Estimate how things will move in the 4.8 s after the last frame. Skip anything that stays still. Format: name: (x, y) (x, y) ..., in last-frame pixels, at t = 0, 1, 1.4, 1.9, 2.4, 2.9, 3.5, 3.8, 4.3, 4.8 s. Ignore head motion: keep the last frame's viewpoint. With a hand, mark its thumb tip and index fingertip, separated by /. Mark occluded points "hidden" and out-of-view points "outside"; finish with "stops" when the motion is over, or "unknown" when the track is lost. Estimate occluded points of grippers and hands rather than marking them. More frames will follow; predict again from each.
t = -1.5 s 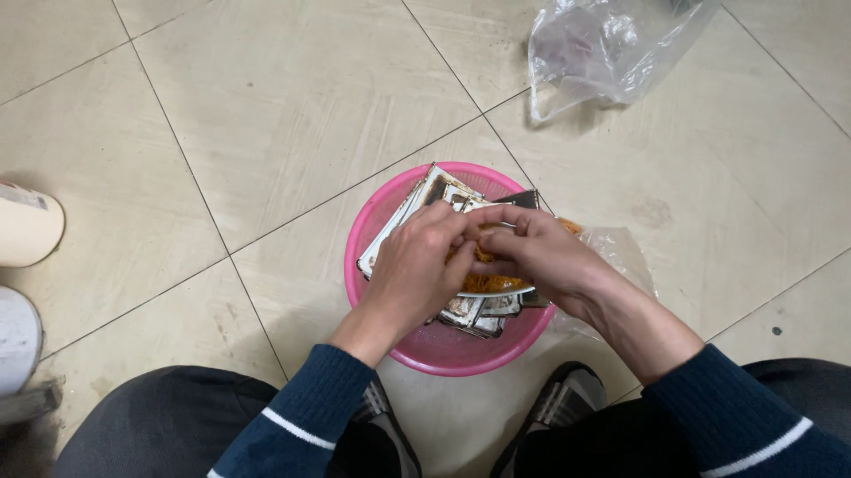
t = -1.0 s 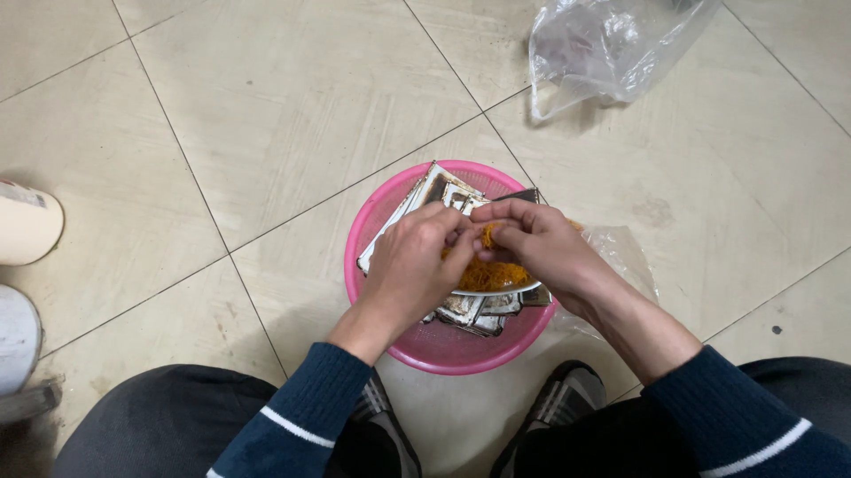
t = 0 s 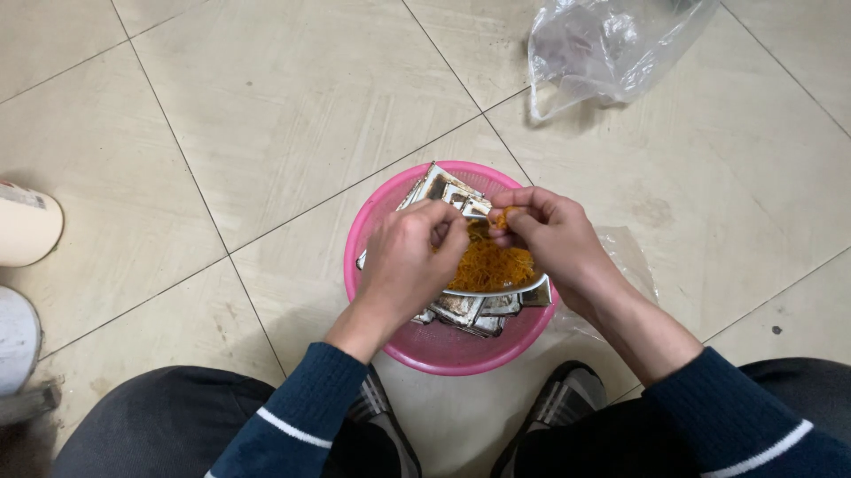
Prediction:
orange marigold flower: (503, 219) (495, 221) (479, 229) (483, 230) (479, 226) (488, 219) (485, 224) (485, 228) (484, 227) (477, 221)
left hand: (457, 228)/(460, 238) (462, 233)/(465, 245) (471, 245)/(476, 224) (470, 235)/(474, 225) (471, 239)/(470, 222) (463, 233)/(462, 234) (478, 245)/(472, 232) (473, 242)/(472, 235) (465, 233)/(465, 231) (460, 225)/(461, 227)
right hand: (510, 215)/(493, 202) (509, 211)/(489, 205) (488, 228)/(476, 212) (493, 226)/(479, 212) (491, 223)/(478, 207) (501, 214)/(487, 206) (493, 214)/(480, 207) (492, 216)/(478, 211) (491, 226)/(480, 214) (498, 210)/(479, 211)

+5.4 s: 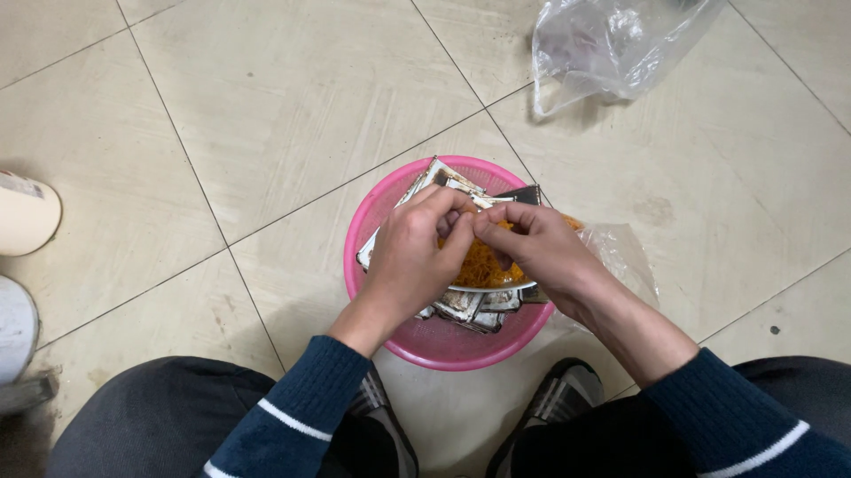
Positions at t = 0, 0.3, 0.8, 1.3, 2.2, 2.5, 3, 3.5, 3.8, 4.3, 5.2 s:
orange marigold flower: (476, 218) (476, 215) (475, 218) (484, 214) (482, 211) (479, 208) (488, 203) (481, 207) (480, 212) (482, 208) (477, 206)
left hand: (469, 222)/(474, 220) (467, 221)/(467, 219) (467, 229)/(464, 234) (460, 220)/(459, 221) (471, 223)/(472, 222) (472, 223)/(469, 227) (449, 197)/(451, 200) (476, 226)/(471, 227) stops
right hand: (476, 230)/(472, 234) (478, 222)/(476, 228) (480, 229)/(476, 230) (499, 216)/(486, 217) (486, 209)/(484, 213) (484, 211)/(482, 215) (494, 203)/(490, 209) (485, 205)/(484, 212) (489, 211)/(484, 217) (491, 203)/(488, 217) (481, 211)/(477, 217)

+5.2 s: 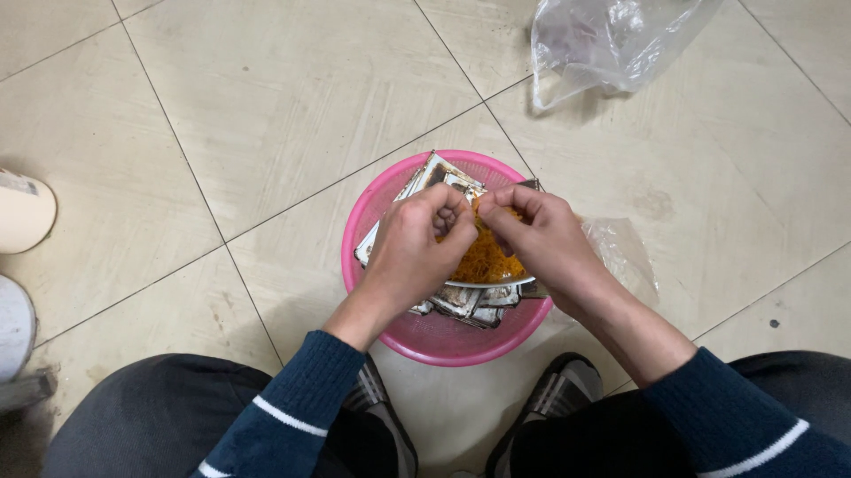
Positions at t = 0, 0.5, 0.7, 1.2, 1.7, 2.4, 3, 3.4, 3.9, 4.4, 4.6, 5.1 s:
orange marigold flower: (476, 204) (476, 203) (476, 205) (475, 207) (499, 203) (490, 210) (492, 211) (491, 221) (487, 224) (474, 217) stops
left hand: (472, 224)/(467, 231) (471, 224)/(466, 229) (469, 222)/(467, 223) (468, 222)/(462, 230) (435, 204)/(438, 213) (453, 227)/(457, 228) (452, 224)/(459, 224) (480, 233)/(482, 222) (469, 232)/(473, 224) (465, 226)/(465, 228) (458, 219)/(458, 225) (455, 220)/(452, 227)
right hand: (480, 209)/(475, 216) (481, 207)/(474, 212) (481, 207)/(470, 215) (480, 215)/(477, 217) (508, 199)/(496, 212) (493, 214)/(490, 217) (486, 224)/(493, 213) (498, 213)/(486, 196) (491, 230)/(478, 193) (482, 224)/(476, 218) (491, 219)/(483, 220) (489, 219)/(481, 227)

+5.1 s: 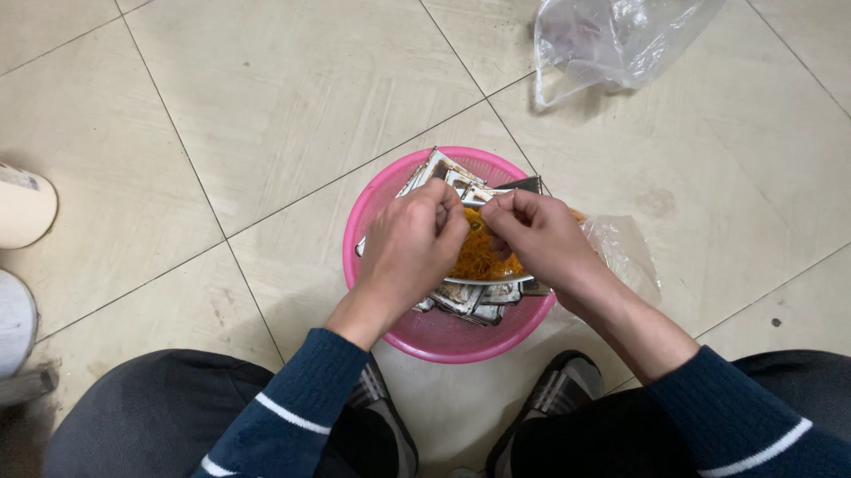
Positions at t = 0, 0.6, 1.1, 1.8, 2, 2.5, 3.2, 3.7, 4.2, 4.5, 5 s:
orange marigold flower: (479, 211) (479, 214) (475, 212) (490, 208) (498, 204) (497, 206) (490, 213) (488, 220) (484, 227) (485, 220) (490, 216)
left hand: (455, 216)/(452, 223) (462, 222)/(458, 229) (463, 217)/(463, 219) (449, 205)/(446, 212) (435, 202)/(442, 210) (439, 205)/(438, 221) (446, 220)/(456, 224) (463, 234)/(468, 227) (471, 230)/(467, 232) (460, 221)/(454, 221) (461, 228)/(455, 231)
right hand: (490, 215)/(482, 223) (502, 201)/(483, 212) (485, 215)/(478, 232) (495, 212)/(491, 217) (502, 207)/(495, 215) (501, 206)/(497, 220) (500, 211)/(492, 219) (502, 203)/(480, 200) (491, 224)/(477, 199) (497, 225)/(480, 201) (499, 224)/(485, 195)

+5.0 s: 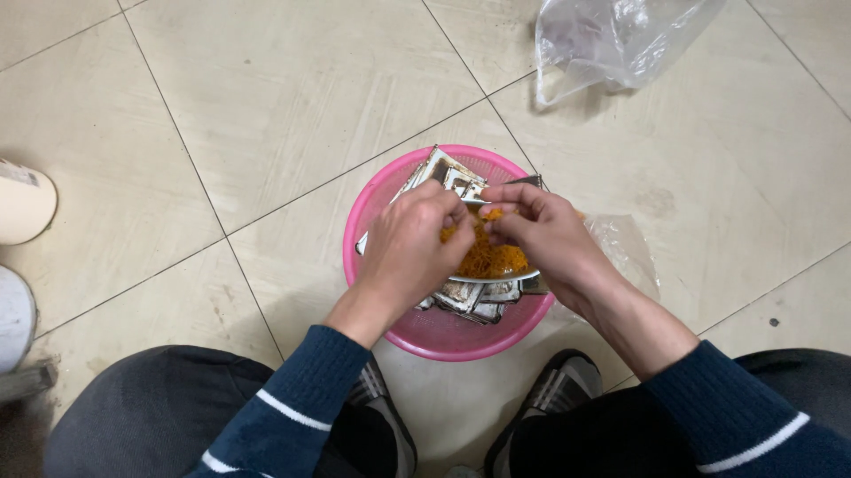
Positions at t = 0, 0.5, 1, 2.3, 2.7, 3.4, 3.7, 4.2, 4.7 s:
left hand: (463, 227)/(456, 230) (468, 229)/(465, 225) (463, 219)/(459, 220) (446, 224)/(448, 230) (441, 220)/(447, 228) (464, 224)/(464, 224) (468, 227)/(471, 224) (472, 227)/(468, 225) (461, 215)/(458, 219)
right hand: (500, 223)/(486, 195) (487, 231)/(472, 203) (507, 214)/(483, 198) (493, 227)/(495, 233) (503, 226)/(495, 223) (504, 221)/(484, 198) (498, 222)/(481, 200) (495, 220)/(484, 195) (493, 221)/(478, 208)

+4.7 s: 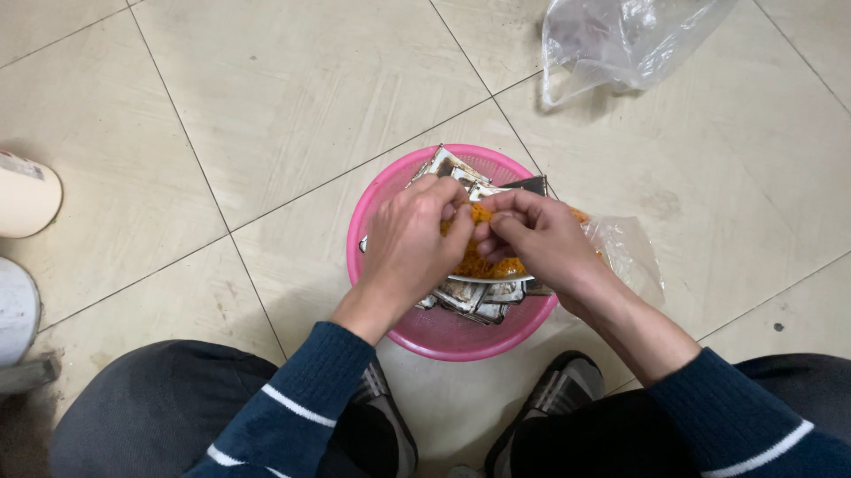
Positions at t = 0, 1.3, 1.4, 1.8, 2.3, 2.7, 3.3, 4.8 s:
orange marigold flower: (481, 214) (483, 213) (485, 210) (497, 203) (511, 203) (485, 211) stops
left hand: (464, 213)/(461, 217) (477, 228)/(476, 220) (473, 225)/(472, 220) (462, 211)/(462, 218) (459, 213)/(459, 220) (476, 225)/(485, 214) (465, 214)/(462, 222) (453, 204)/(458, 207)
right hand: (495, 219)/(481, 206) (495, 214)/(491, 213) (493, 212)/(491, 213) (504, 204)/(496, 201) (523, 200)/(508, 194) (501, 215)/(488, 195) (498, 216)/(491, 191) (499, 214)/(492, 215)

